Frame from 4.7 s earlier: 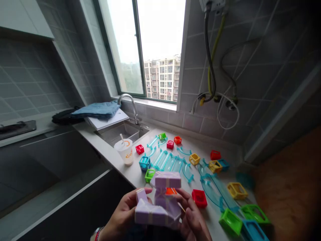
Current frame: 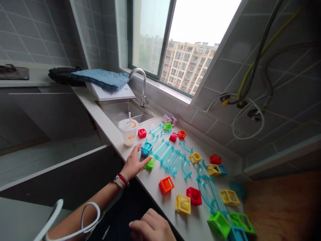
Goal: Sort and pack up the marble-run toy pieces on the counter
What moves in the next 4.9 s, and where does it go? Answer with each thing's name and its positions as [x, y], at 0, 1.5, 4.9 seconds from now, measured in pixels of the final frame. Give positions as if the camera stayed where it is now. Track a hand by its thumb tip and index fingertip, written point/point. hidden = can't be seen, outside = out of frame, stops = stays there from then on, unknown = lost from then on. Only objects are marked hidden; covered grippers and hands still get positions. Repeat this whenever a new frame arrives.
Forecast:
teal marble-run cube: [146, 149] [132, 151] hidden
left hand: [151, 158]/[144, 144] [134, 146]/[136, 147] unknown

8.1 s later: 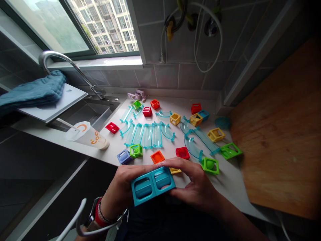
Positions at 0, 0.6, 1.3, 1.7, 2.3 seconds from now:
teal marble-run cube: [143, 189] [143, 190] [144, 189] [164, 164] [170, 152]
teal marble-run cube: [164, 181] [163, 183] [165, 183] [185, 165] [183, 166]
left hand: [157, 187]/[164, 168] [158, 189]/[163, 172] [160, 188]/[165, 173] [141, 166]/[151, 155] [151, 150]/[158, 149]
right hand: [168, 190]/[162, 165] [164, 190]/[158, 173] [166, 193]/[159, 171] [179, 169]/[181, 153] [188, 154]/[183, 154]

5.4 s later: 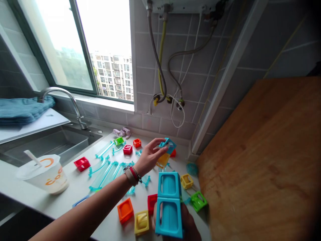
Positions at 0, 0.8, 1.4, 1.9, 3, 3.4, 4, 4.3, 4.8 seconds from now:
teal marble-run cube: [169, 185] [151, 198] [148, 193] [143, 197] [146, 197] [146, 197] [146, 196] [146, 185] [144, 191]
teal marble-run cube: [169, 217] [168, 203] [164, 195] [159, 205] [162, 204] [162, 202] [162, 203] [151, 214] [166, 199]
teal marble-run cube: [168, 145] [123, 193] [129, 189] [129, 193] [131, 193] [131, 193] [131, 192] [130, 186] [127, 190]
yellow marble-run cube: [162, 160] [114, 217] [119, 212] [117, 213] [118, 214] [119, 213] [119, 210] [117, 206] [113, 210]
left hand: [168, 148]/[168, 142] [123, 207]/[117, 191] [129, 202]/[125, 188] [126, 207]/[127, 190] [129, 205]/[129, 193] [132, 204]/[131, 193] [134, 202]/[132, 192] [131, 195]/[130, 187] [126, 202]/[125, 191]
right hand: [179, 203]/[163, 203] [164, 199]/[165, 191] [160, 202]/[167, 180] [161, 212]/[158, 194] [162, 213]/[163, 189] [160, 213]/[163, 187] [160, 213]/[163, 189] [156, 223]/[154, 196] [164, 208]/[167, 183]

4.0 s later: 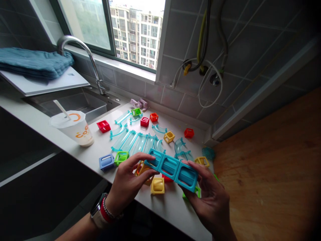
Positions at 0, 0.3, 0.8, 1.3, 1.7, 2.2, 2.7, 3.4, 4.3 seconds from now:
teal marble-run cube: [170, 167] [170, 157] [168, 161] [169, 164] [170, 165] [171, 167] [168, 178] [172, 168] [155, 190]
teal marble-run cube: [187, 177] [176, 184] [192, 174] [191, 173] [191, 174] [187, 174] [186, 187] [186, 179] [171, 207]
teal marble-run cube: [154, 159] [153, 154] [152, 157] [154, 159] [155, 159] [155, 161] [151, 170] [159, 157] [149, 165]
yellow marble-run cube: [143, 173] [142, 169] [137, 171] [138, 172] [138, 173] [139, 175] [137, 182] [135, 171] [137, 208]
left hand: [157, 169]/[155, 160] [155, 163]/[154, 155] [149, 167]/[148, 157] [150, 169]/[149, 160] [150, 170]/[150, 161] [151, 171]/[152, 162] [152, 179]/[154, 170] [133, 151]/[137, 151] [149, 173]/[161, 163]
right hand: [182, 185]/[189, 164] [178, 192]/[182, 169] [187, 182]/[195, 160] [186, 181]/[193, 161] [185, 182]/[193, 162] [182, 183]/[189, 163] [172, 193]/[177, 169] [186, 166]/[182, 160] [187, 190]/[183, 170]

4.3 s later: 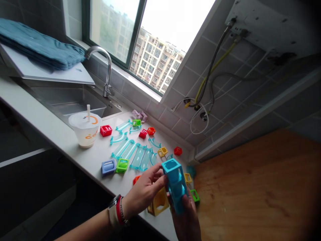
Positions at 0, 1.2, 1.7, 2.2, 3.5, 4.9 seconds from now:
teal marble-run cube: [177, 188] [163, 127] stops
teal marble-run cube: [180, 204] [160, 130] stops
teal marble-run cube: [173, 171] [166, 123] stops
yellow marble-run cube: [159, 202] hidden hidden hidden [144, 151] [176, 209]
left hand: [170, 177]/[174, 172] [159, 167]/[162, 167] unknown
right hand: [185, 195]/[181, 180] [162, 128]/[164, 127] [163, 129]/[165, 129] [162, 130]/[164, 131] [158, 154]/[154, 157] [155, 214]/[159, 200]

